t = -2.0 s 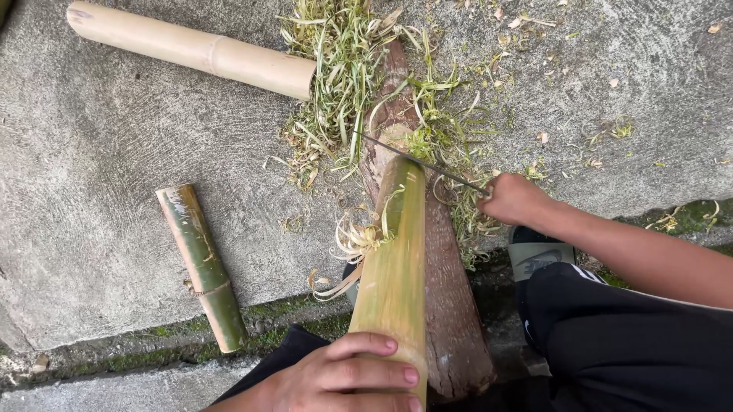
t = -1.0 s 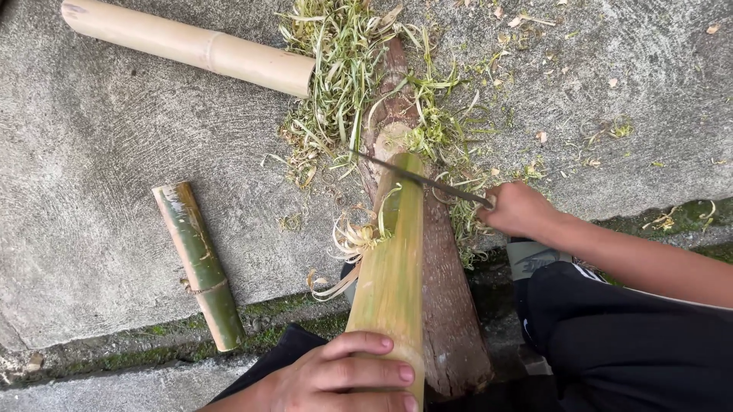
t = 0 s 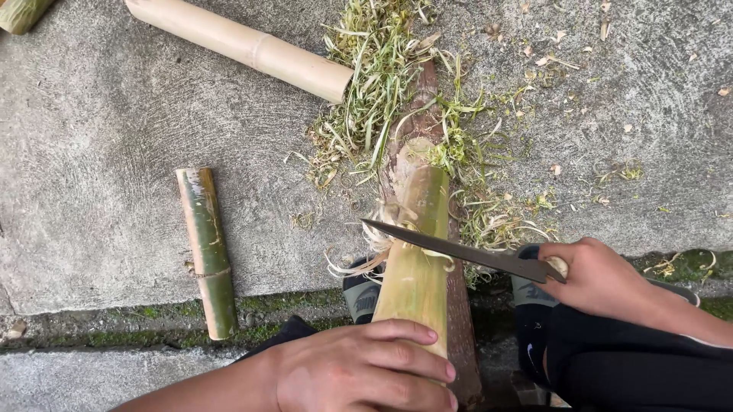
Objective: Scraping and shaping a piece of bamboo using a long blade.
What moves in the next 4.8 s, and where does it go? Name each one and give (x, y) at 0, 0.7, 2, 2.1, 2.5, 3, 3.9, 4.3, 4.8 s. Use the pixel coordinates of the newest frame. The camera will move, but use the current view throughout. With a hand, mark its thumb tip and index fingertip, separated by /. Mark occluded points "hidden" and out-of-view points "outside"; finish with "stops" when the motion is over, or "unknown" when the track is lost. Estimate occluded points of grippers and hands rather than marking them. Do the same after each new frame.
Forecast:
long dark machete: (472, 255) (438, 258) (439, 255) (435, 279) (435, 257) (436, 248) (433, 222) (429, 239) (426, 237)
right hand: (537, 281)/(543, 273) (512, 287)/(518, 278) (508, 282)/(512, 268) (512, 291)/(513, 275) (508, 278)/(513, 263) (506, 270)/(511, 261) (492, 254)/(498, 248) (489, 267)/(490, 260) (489, 264)/(492, 253)

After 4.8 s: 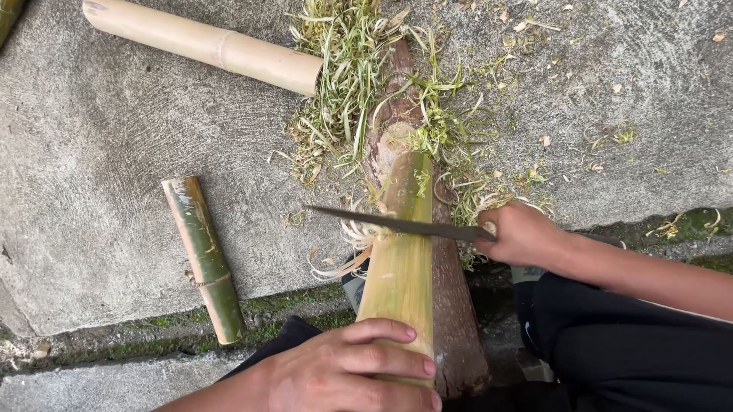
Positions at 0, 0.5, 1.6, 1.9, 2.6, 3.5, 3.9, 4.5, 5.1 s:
long dark machete: (415, 227) (410, 236) (413, 222) (421, 198) (407, 225) (423, 187) (429, 174) stops
right hand: (480, 248)/(483, 236) (475, 249)/(477, 234) (477, 240)/(483, 231) (479, 225)/(491, 222) (473, 241)/(481, 230) (476, 217)/(488, 217) (478, 207)/(490, 205) stops

